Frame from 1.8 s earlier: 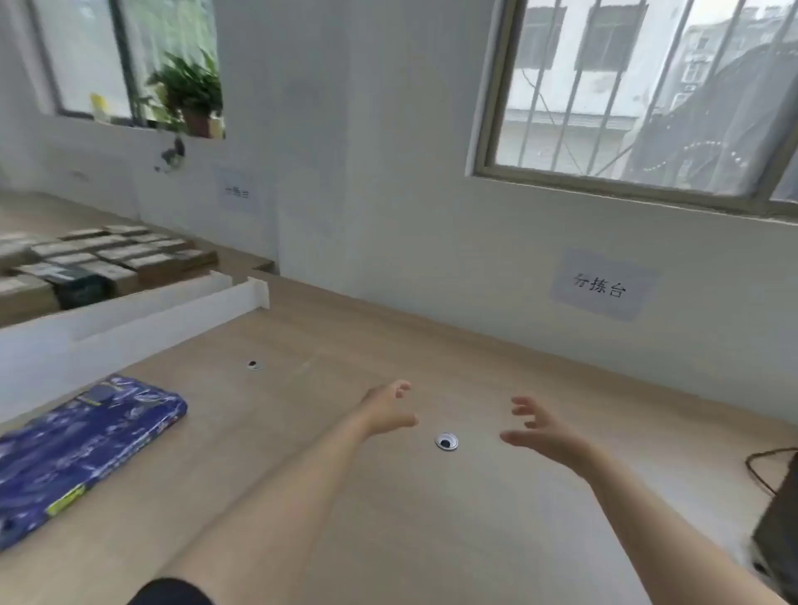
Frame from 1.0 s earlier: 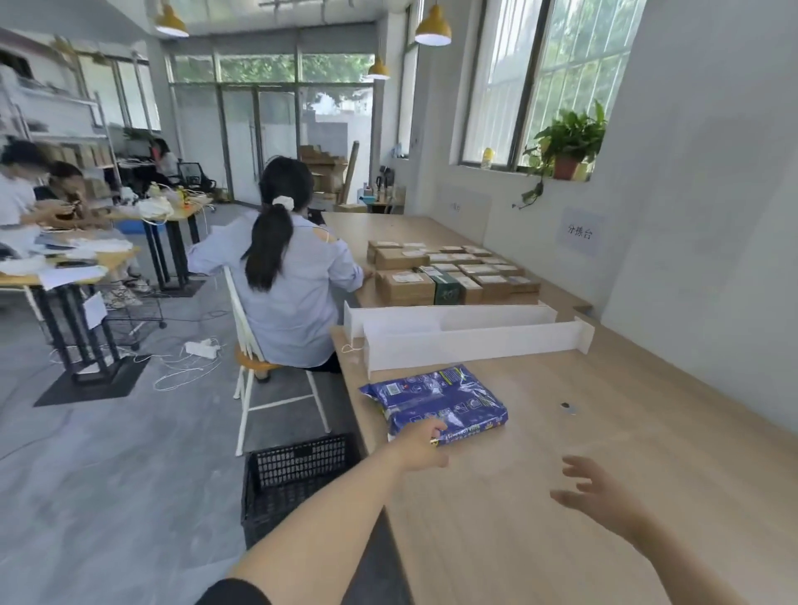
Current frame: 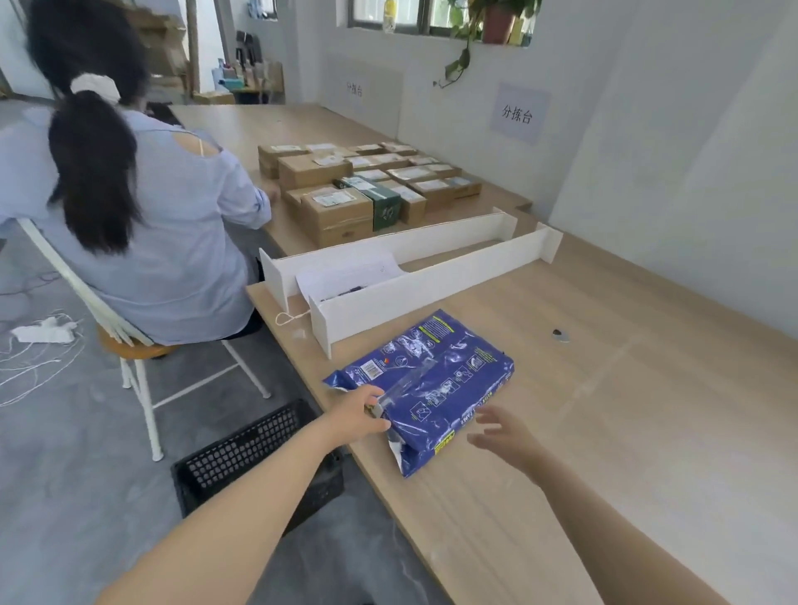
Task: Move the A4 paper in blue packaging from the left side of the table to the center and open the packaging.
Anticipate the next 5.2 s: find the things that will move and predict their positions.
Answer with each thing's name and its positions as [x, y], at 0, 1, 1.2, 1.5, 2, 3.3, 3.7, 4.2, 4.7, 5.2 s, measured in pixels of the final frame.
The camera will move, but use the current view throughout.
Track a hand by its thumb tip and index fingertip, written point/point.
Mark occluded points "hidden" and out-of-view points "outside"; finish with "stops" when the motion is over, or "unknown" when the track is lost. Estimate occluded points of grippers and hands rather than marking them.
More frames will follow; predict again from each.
blue A4 paper package: [426, 384] [423, 402] [425, 404] [426, 406] [420, 408] [430, 386] [428, 381] [421, 383] stops
strip of clear tape: [405, 384] [405, 384] [405, 384] [410, 386] [406, 396] [397, 396] [386, 404] [347, 469] [368, 493] [346, 458]
left hand: [390, 420]/[382, 391] [405, 351]/[424, 342] [407, 353]/[429, 344] [405, 352]/[438, 350] [408, 353]/[441, 356] [388, 373]/[412, 363] [377, 385]/[397, 374] [369, 393]/[388, 382] [367, 397]/[387, 384] [368, 402]/[391, 380]
right hand: [469, 439]/[473, 412] [453, 371]/[459, 364] [441, 369]/[446, 363] [432, 363]/[440, 362] [435, 364]/[437, 368] [393, 393]/[396, 397] [372, 417]/[371, 420] [347, 459]/[342, 459] [369, 485]/[360, 480] [391, 408]/[402, 401]

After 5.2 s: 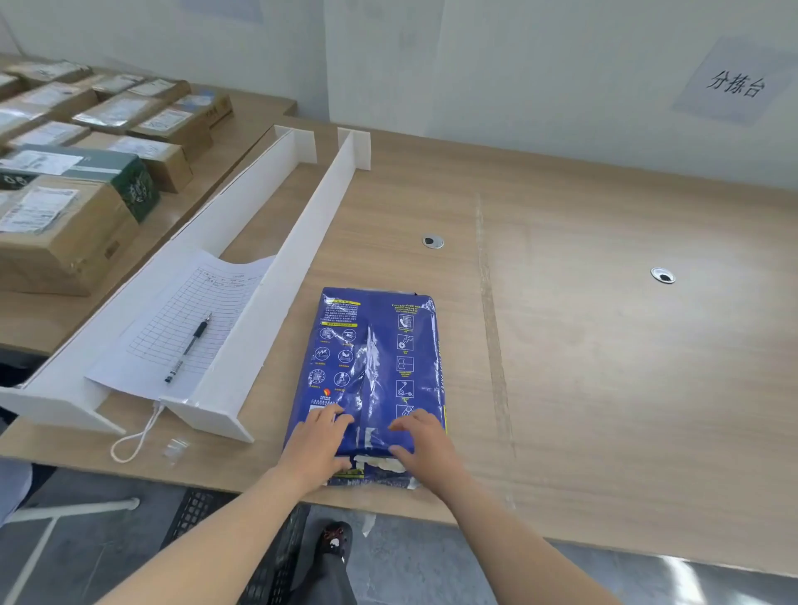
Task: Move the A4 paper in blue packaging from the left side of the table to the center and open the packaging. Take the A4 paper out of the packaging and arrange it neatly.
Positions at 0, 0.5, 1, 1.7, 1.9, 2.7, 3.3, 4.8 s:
blue A4 paper package: [370, 380] [370, 381] [373, 378] [370, 372] [370, 372] [370, 372] [370, 372] [368, 359]
stack of white A4 paper: hidden hidden [371, 420] [365, 414] [368, 413] [371, 414] [369, 412] [363, 384]
left hand: [353, 456]/[352, 410] [351, 437]/[357, 400] [291, 408]/[325, 383] [290, 461]/[319, 435] [331, 469]/[338, 427] [321, 488]/[330, 439] [349, 436]/[363, 398] [305, 367]/[303, 395]
right hand: [390, 445]/[389, 425] [378, 435]/[371, 423] [458, 389]/[448, 365] [404, 420]/[384, 403] [390, 439]/[383, 397] [401, 451]/[389, 405] [385, 452]/[380, 403] [412, 437]/[389, 413]

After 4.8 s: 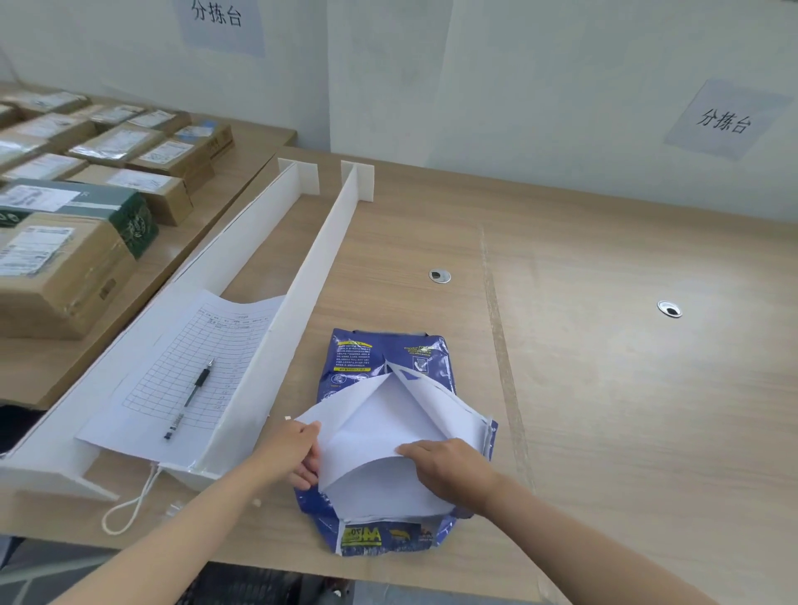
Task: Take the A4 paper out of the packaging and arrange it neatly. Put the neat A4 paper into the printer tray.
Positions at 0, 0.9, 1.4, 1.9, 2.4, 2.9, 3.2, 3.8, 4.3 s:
blue A4 paper package: [389, 418] [410, 422] [410, 422] [410, 422] [410, 422] hidden hidden hidden hidden
stack of white A4 paper: [379, 439] [437, 451] [450, 437] [458, 363] [564, 334] outside outside outside outside
left hand: [318, 422]/[316, 455] [369, 448]/[394, 440] [379, 439]/[397, 424] [392, 344]/[391, 346] [488, 346]/[511, 315] [764, 385]/[778, 360] outside outside outside
right hand: [435, 500]/[409, 472] [476, 435]/[464, 449] unknown

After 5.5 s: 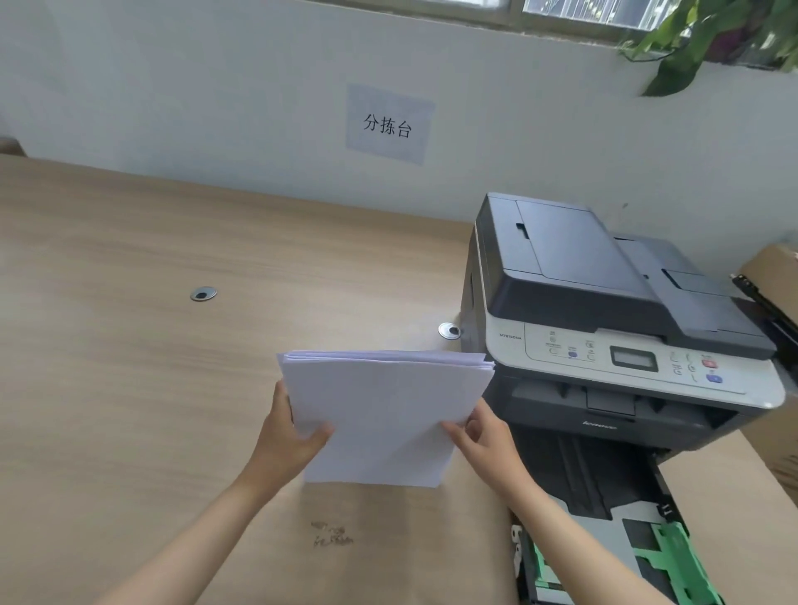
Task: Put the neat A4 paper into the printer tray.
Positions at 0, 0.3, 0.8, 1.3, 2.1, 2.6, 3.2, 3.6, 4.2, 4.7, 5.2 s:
stack of white A4 paper: [383, 418] [383, 411] [381, 412] [379, 409] [376, 432] [388, 379] [555, 526] [625, 563] [607, 539] [604, 531] [600, 533]
left hand: [332, 422]/[310, 379] [324, 395]/[316, 365] [316, 404]/[317, 376] [311, 415]/[315, 387] [313, 409]/[321, 412] [314, 368]/[330, 358] [477, 483]/[497, 475] [555, 517]/[558, 513] [536, 491]/[526, 478] [532, 478]/[526, 472] [521, 491]/[521, 493]
right hand: [444, 423]/[443, 406] [445, 404]/[449, 380] [448, 415]/[443, 402] [448, 423]/[442, 416] [445, 410]/[444, 424] [465, 372]/[457, 369] [626, 508]/[607, 488] [690, 553]/[665, 540] [660, 502]/[635, 492] [662, 500]/[636, 466] [655, 502]/[642, 465]

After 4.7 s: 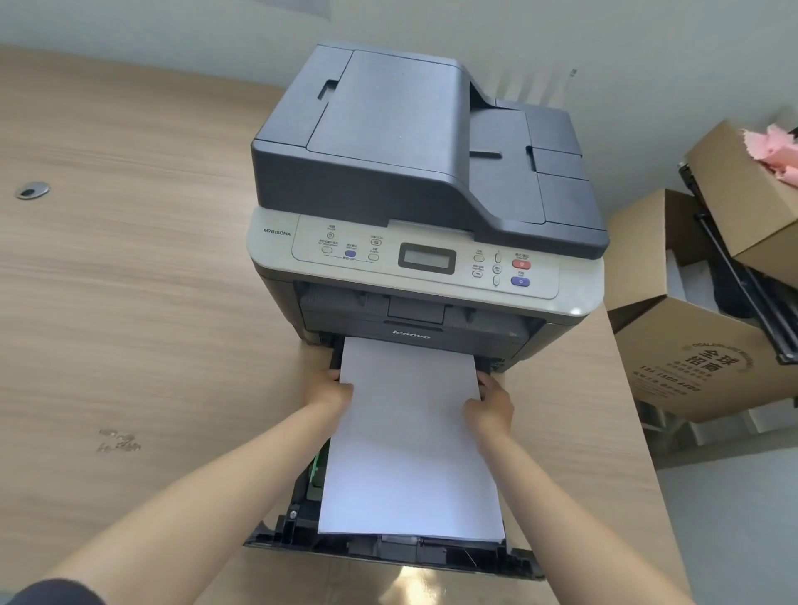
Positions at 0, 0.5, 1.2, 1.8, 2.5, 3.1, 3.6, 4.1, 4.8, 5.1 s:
stack of white A4 paper: [410, 437] [407, 438] [401, 447] [402, 463] [403, 461] [400, 450] stops
black printer paper tray: [405, 468] [405, 468] [400, 473] [399, 486] stops
left hand: [347, 387]/[351, 380] [332, 400]/[338, 400] [328, 413]/[331, 418] [322, 436]/[330, 437] [333, 435]/[338, 428] [327, 421]/[338, 430] [321, 437]/[330, 400] [325, 457]/[306, 463] [318, 470]/[306, 485] [321, 471]/[307, 485]
right hand: [477, 407]/[469, 374] [474, 409]/[480, 373] [472, 427]/[479, 386] [472, 445]/[471, 407] [482, 448]/[479, 412] [469, 447]/[477, 394] [465, 459]/[453, 437] [488, 459]/[470, 434] [491, 492]/[471, 468] [481, 494]/[473, 475]

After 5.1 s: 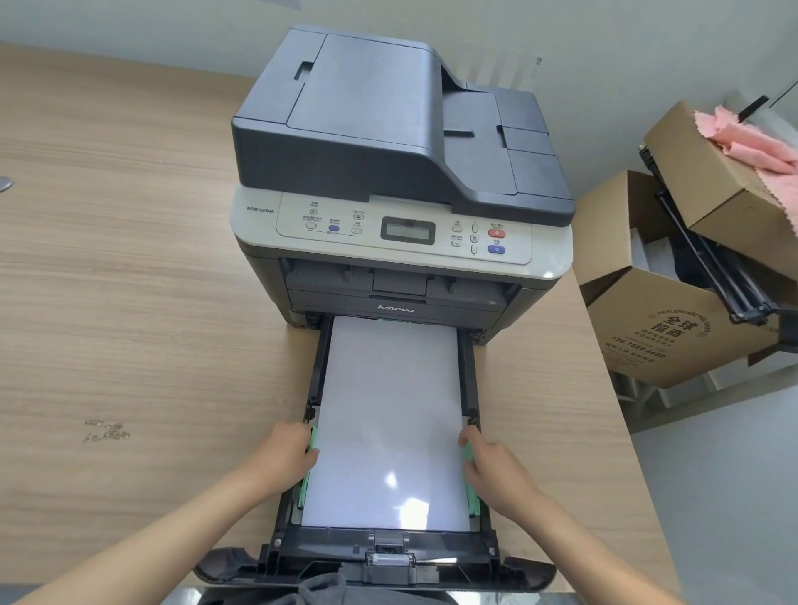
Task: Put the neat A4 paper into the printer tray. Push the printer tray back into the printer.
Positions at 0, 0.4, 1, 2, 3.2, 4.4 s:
stack of white A4 paper: [389, 420] [389, 420] [390, 407] [390, 374] hidden hidden
black printer paper tray: [388, 458] [387, 457] [388, 442] [388, 405] [389, 343] [388, 330]
left hand: [314, 445]/[302, 457] [320, 476]/[324, 459] [311, 432]/[326, 417] [280, 460]/[301, 401] [299, 341]/[276, 278] [292, 321]/[275, 295]
right hand: [469, 456]/[461, 440] [445, 484]/[435, 468] [444, 453]/[427, 417] [475, 471]/[456, 433] [468, 355]/[505, 313] [477, 339]/[505, 307]

